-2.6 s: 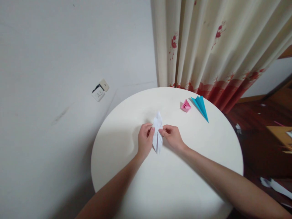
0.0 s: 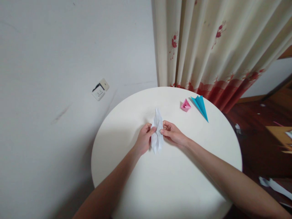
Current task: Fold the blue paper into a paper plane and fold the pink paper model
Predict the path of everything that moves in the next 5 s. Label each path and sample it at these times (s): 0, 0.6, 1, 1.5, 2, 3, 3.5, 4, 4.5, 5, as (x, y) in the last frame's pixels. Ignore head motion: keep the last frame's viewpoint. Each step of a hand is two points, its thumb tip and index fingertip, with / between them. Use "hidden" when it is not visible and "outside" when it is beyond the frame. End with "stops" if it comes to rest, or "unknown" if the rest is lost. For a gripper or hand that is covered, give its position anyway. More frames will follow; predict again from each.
white origami paper: (157, 131) (157, 130) (156, 131) (156, 130) (155, 132) (159, 127) (159, 131) (158, 133) (158, 128) (158, 123)
left hand: (157, 128)/(153, 130) (157, 128)/(153, 130) (156, 128)/(152, 130) (156, 128)/(153, 129) (158, 129)/(154, 126) (161, 133)/(158, 122) (159, 130)/(159, 122) (154, 128)/(154, 137) (155, 130)/(153, 138) (152, 126)/(153, 133)
right hand: (161, 132)/(162, 129) (161, 132)/(162, 129) (161, 131)/(161, 131) (160, 130)/(165, 130) (158, 132)/(158, 129) (161, 128)/(162, 130) (161, 127)/(162, 131) (161, 130)/(160, 123) (168, 127)/(165, 125) (174, 117)/(174, 112)

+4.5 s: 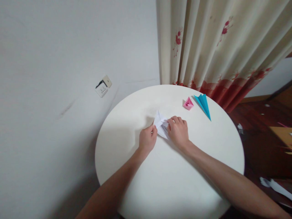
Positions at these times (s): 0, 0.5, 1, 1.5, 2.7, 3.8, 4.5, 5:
white origami paper: (161, 125) (161, 121) (151, 113) (163, 114) (162, 120) (159, 113) (157, 122) (123, 102)
left hand: (157, 127)/(156, 136) (155, 123)/(155, 131) (150, 125)/(146, 127) (151, 120)/(147, 115) (157, 128)/(159, 116) (147, 120)/(148, 118) (140, 117)/(143, 114) (129, 123)/(133, 116)
right hand: (171, 125)/(167, 123) (178, 114)/(177, 110) (167, 125)/(166, 111) (172, 118)/(172, 120) (166, 127)/(164, 118) (172, 116)/(170, 117) (175, 115)/(177, 108) (177, 115)/(177, 110)

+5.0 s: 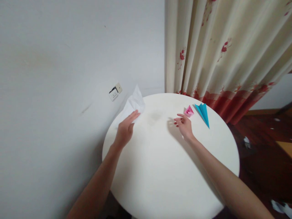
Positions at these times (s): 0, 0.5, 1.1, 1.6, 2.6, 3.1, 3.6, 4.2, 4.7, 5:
white origami paper: (133, 105) (143, 132) (135, 124) (132, 124) stops
pink origami paper: (189, 111) (189, 111) (187, 112) (163, 126) (156, 124) (154, 125) (155, 126) (155, 126) (156, 127) (159, 126)
left hand: (135, 122)/(139, 118) (148, 132)/(150, 126) (140, 120)/(137, 114) (159, 127)/(162, 126) (153, 122)/(152, 125) (149, 120)/(149, 125) (151, 122)/(150, 125) (150, 124)/(153, 126) (150, 125)/(154, 127) (156, 126)/(156, 125)
right hand: (176, 119)/(177, 115) (175, 120)/(173, 119) (186, 120)/(183, 114) (163, 131)/(163, 137) (166, 127)/(164, 129) (167, 123)/(165, 125) (159, 130)/(160, 130) (160, 129)/(158, 133) (161, 131)/(159, 135) (163, 131)/(161, 132)

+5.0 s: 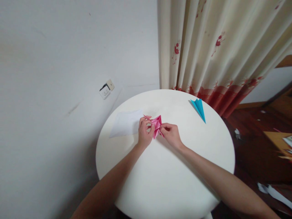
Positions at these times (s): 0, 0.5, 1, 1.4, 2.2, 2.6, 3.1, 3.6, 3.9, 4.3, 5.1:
left hand: (153, 124)/(153, 124) (158, 127)/(158, 123) (158, 126)/(158, 125) (158, 127)/(158, 126) (159, 129)/(157, 123) (159, 130)/(158, 122) (157, 127)/(157, 124) stops

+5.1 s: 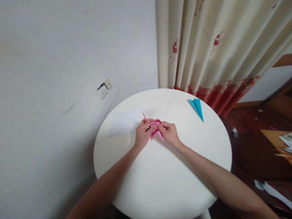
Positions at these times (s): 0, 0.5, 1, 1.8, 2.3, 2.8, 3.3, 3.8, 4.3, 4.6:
pink origami paper: (156, 128) (156, 128) (156, 128) (159, 118) (161, 125) (136, 116) (116, 122) (127, 120) stops
left hand: (156, 126)/(156, 123) (156, 126)/(156, 123) (155, 125)/(155, 126) (137, 117)/(137, 122) (142, 122)/(143, 120) (119, 112)/(119, 109) (130, 127)/(137, 124) (128, 122)/(129, 120) (134, 118)/(132, 113) (134, 117)/(132, 112)
right hand: (158, 125)/(156, 130) (158, 126)/(156, 129) (163, 125)/(164, 128) unknown

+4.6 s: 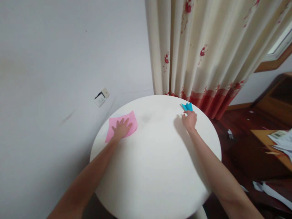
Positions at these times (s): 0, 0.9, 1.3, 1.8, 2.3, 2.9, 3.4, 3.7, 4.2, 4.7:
blue paper plane: (188, 109) (186, 110) (183, 111) (157, 126) (154, 135) (157, 134) (151, 131) (151, 129) (152, 128) (152, 134)
left hand: (130, 123)/(128, 119) (107, 128)/(110, 124) (132, 125)/(130, 120) (151, 129)/(152, 121) (150, 128)/(148, 132) (154, 136)/(152, 123) (145, 129)/(143, 120) (143, 127)/(145, 123) (141, 123)/(142, 125) (140, 124)/(141, 122)
right hand: (183, 115)/(183, 113) (185, 117)/(185, 116) (185, 118)/(183, 117) (163, 127)/(161, 127) (153, 128)/(157, 129) (156, 127)/(158, 123) (155, 127)/(156, 117) (156, 125)/(155, 120) (160, 123)/(160, 122) (160, 126)/(160, 126)

